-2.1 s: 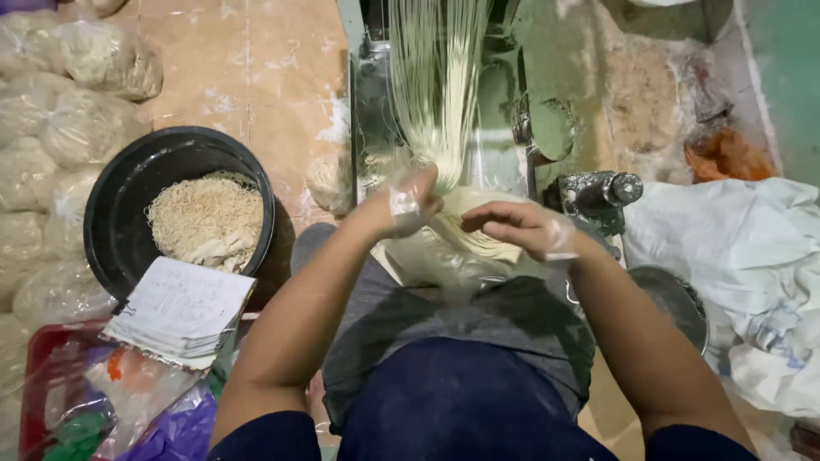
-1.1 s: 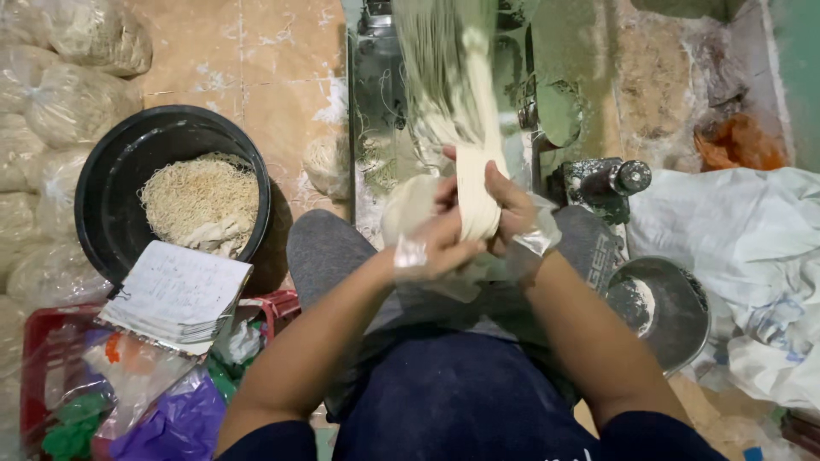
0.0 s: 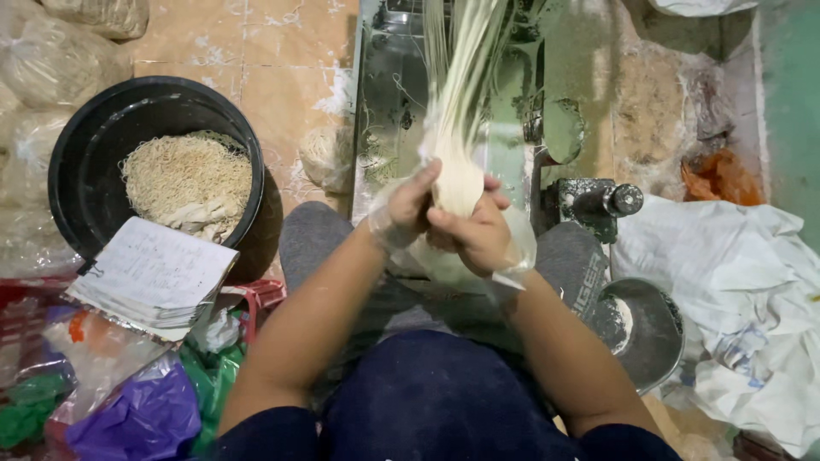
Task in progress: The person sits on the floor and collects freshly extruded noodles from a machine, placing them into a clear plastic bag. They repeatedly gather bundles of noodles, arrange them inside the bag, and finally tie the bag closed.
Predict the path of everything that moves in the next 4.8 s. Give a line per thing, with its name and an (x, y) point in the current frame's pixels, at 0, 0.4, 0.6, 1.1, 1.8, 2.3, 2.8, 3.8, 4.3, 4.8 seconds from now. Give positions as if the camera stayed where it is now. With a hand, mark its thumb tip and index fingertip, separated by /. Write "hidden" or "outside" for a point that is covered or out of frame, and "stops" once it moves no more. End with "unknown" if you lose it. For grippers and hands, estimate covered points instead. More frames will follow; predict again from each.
bunch of long fresh noodles: (457, 173) (432, 155) (431, 170) (442, 202) (433, 200) stops
left hand: (434, 164)/(498, 185) (388, 98)/(430, 84) (427, 131)/(435, 124) (424, 228)/(414, 208) stops
right hand: (426, 202)/(433, 202) (477, 236)/(474, 223) (503, 241)/(502, 219) (498, 255)/(499, 234) (459, 251)/(481, 213) stops

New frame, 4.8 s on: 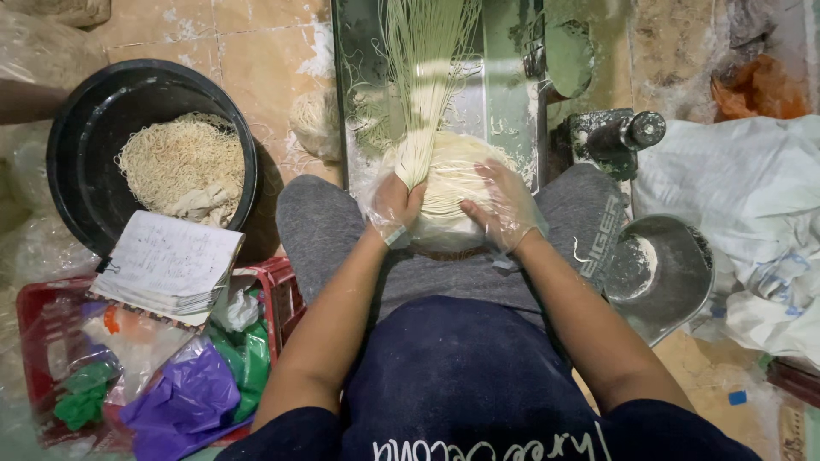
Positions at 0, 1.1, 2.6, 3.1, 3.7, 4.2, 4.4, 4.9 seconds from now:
bunch of long fresh noodles: (425, 156) (424, 158) (414, 147) (421, 142) (425, 142) (422, 144) (422, 143) (429, 130)
white plastic packet with red print: hidden (445, 43) (456, 53) (614, 61) (592, 123) (567, 128) (587, 109) hidden
left hand: (421, 187)/(413, 173) (424, 185)/(413, 171) (418, 180)/(413, 158) (427, 174)/(421, 156) (431, 179)/(425, 164) (433, 177)/(423, 165) (421, 174)/(412, 164) (434, 150)/(430, 151)
right hand: (460, 211)/(477, 169) (457, 214)/(476, 171) (478, 74)/(496, 67) (637, 28)/(647, 33) (595, 119)/(599, 114) (594, 131)/(586, 114) (587, 129)/(588, 123) (491, 260)/(490, 251)

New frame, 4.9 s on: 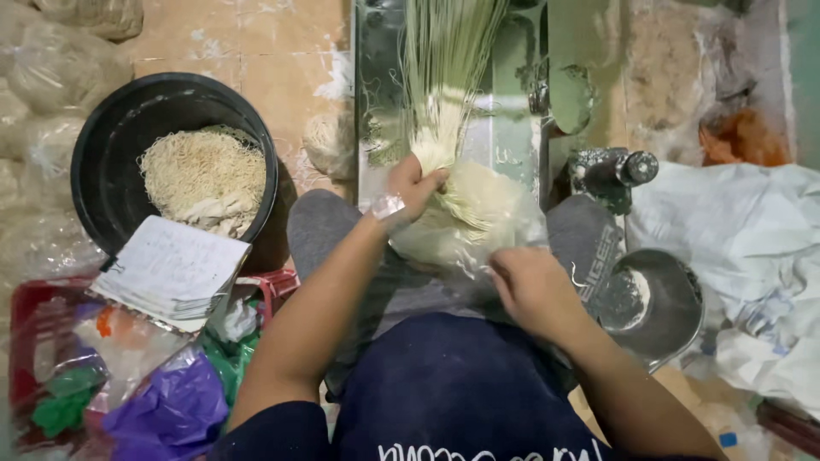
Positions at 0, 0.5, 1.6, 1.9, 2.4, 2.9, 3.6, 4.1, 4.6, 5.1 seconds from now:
bunch of long fresh noodles: (439, 154) (441, 149) (505, 143) (507, 169) (457, 128) (442, 174) (484, 138) (500, 175) (466, 128) (438, 169)
clear plastic bag: (468, 228) (468, 233) (468, 222) (441, 224) (448, 233) (460, 220) (479, 232) (458, 225) (452, 227) (465, 228)
left hand: (442, 172)/(438, 173) (456, 170)/(455, 176) (522, 196)/(517, 206) (426, 244)/(434, 209) (445, 147)/(472, 144) (389, 122)/(408, 132) (518, 150)/(508, 140) (427, 235)/(437, 210) (479, 163)/(487, 182) (368, 123)/(408, 115)
right hand: (492, 277)/(492, 268) (490, 300)/(461, 282) (561, 106)/(469, 110) (558, 108)/(533, 92) (448, 144)/(456, 165) (516, 210)/(508, 197) (550, 130)/(464, 156) (576, 107)/(552, 105) (454, 132)/(447, 122) (488, 208)/(479, 197)

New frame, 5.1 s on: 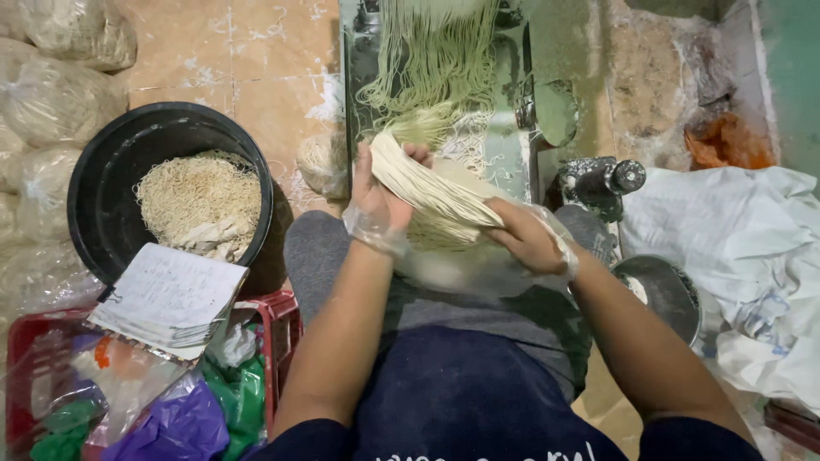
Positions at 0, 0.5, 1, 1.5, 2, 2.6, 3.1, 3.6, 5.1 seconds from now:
bunch of long fresh noodles: (429, 190) (436, 160) (504, 200) (475, 186) (429, 182) (452, 206) (459, 173) (466, 195) (441, 208)
clear plastic bag: (459, 246) (473, 256) (451, 244) (441, 244) (458, 256) (457, 244) (469, 259) (443, 244) (464, 248)
left hand: (360, 148)/(398, 139) (452, 163)/(446, 170) (474, 274)/(479, 232) (421, 223)/(423, 192) (372, 132)/(431, 122) (448, 244)/(432, 207) (480, 185)/(477, 173) (409, 245)/(410, 221) (447, 259)/(439, 229)
right hand: (480, 224)/(472, 214) (474, 254)/(462, 184) (557, 133)/(508, 127) (497, 151)/(497, 157) (450, 253)/(444, 224) (503, 249)/(490, 224) (494, 191)/(470, 217) (535, 143)/(516, 147) (506, 260)/(489, 237)

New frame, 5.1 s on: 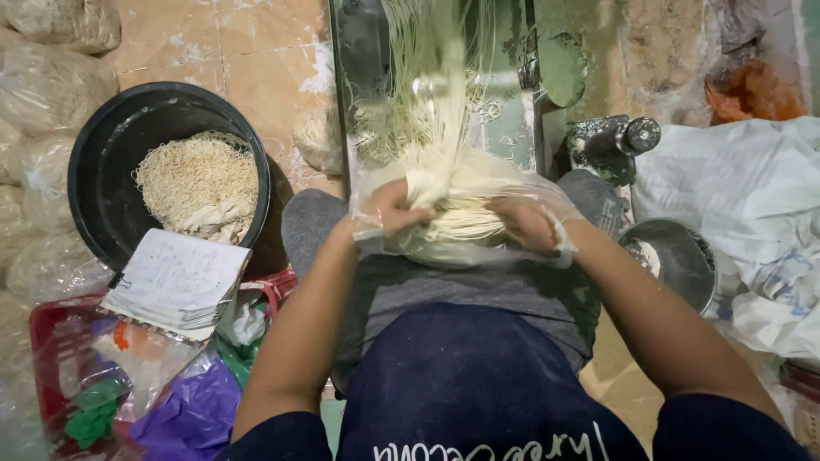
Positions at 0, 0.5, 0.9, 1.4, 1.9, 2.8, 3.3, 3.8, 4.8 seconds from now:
bunch of long fresh noodles: (436, 179) (475, 149) (480, 164) (470, 125) (404, 148) (429, 170) (461, 160) (482, 167) (462, 167)
clear plastic bag: (461, 220) (462, 226) (439, 217) (445, 220) (452, 216) (471, 224) (474, 222) (491, 227) (487, 233)
left hand: (442, 233)/(433, 201) (501, 186)/(501, 173) (406, 224)/(415, 214) (431, 161)/(453, 147) (337, 94)/(377, 69) (419, 218)/(406, 181) (472, 185)/(453, 160) (489, 199)/(475, 176) (475, 187)/(461, 160)
right hand: (506, 231)/(488, 207) (524, 129)/(448, 146) (562, 82)/(542, 94) (453, 132)/(441, 142) (454, 207)/(446, 191) (490, 238)/(475, 200) (468, 233)/(471, 179) (517, 206)/(528, 189) (501, 188)/(483, 178)

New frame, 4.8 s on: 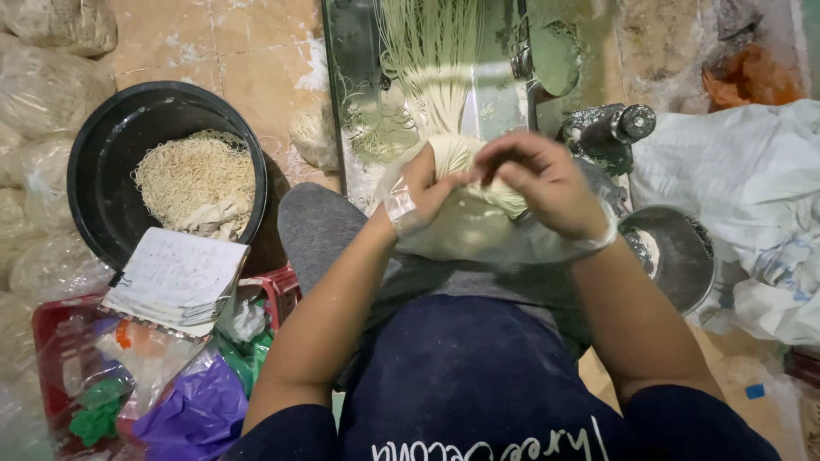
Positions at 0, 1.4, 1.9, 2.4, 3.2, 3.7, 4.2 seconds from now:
bunch of long fresh noodles: (455, 156) (494, 163) (447, 106) (393, 138) (425, 160) (417, 160) (406, 153)
clear plastic bag: (480, 220) (454, 212) (448, 210) (443, 203) (458, 206) (467, 212) (453, 203)
left hand: (468, 176)/(454, 149) (406, 239)/(405, 200) (435, 146)/(453, 166) (285, 88)/(333, 65) (421, 194)/(412, 175) (410, 194)/(399, 182) (401, 172)/(395, 169)
right hand: (490, 172)/(474, 163) (599, 64)/(560, 50) (418, 128)/(424, 142) (475, 196)/(467, 161) (482, 235)/(473, 190) (491, 205)/(479, 197) (443, 208)/(439, 188)

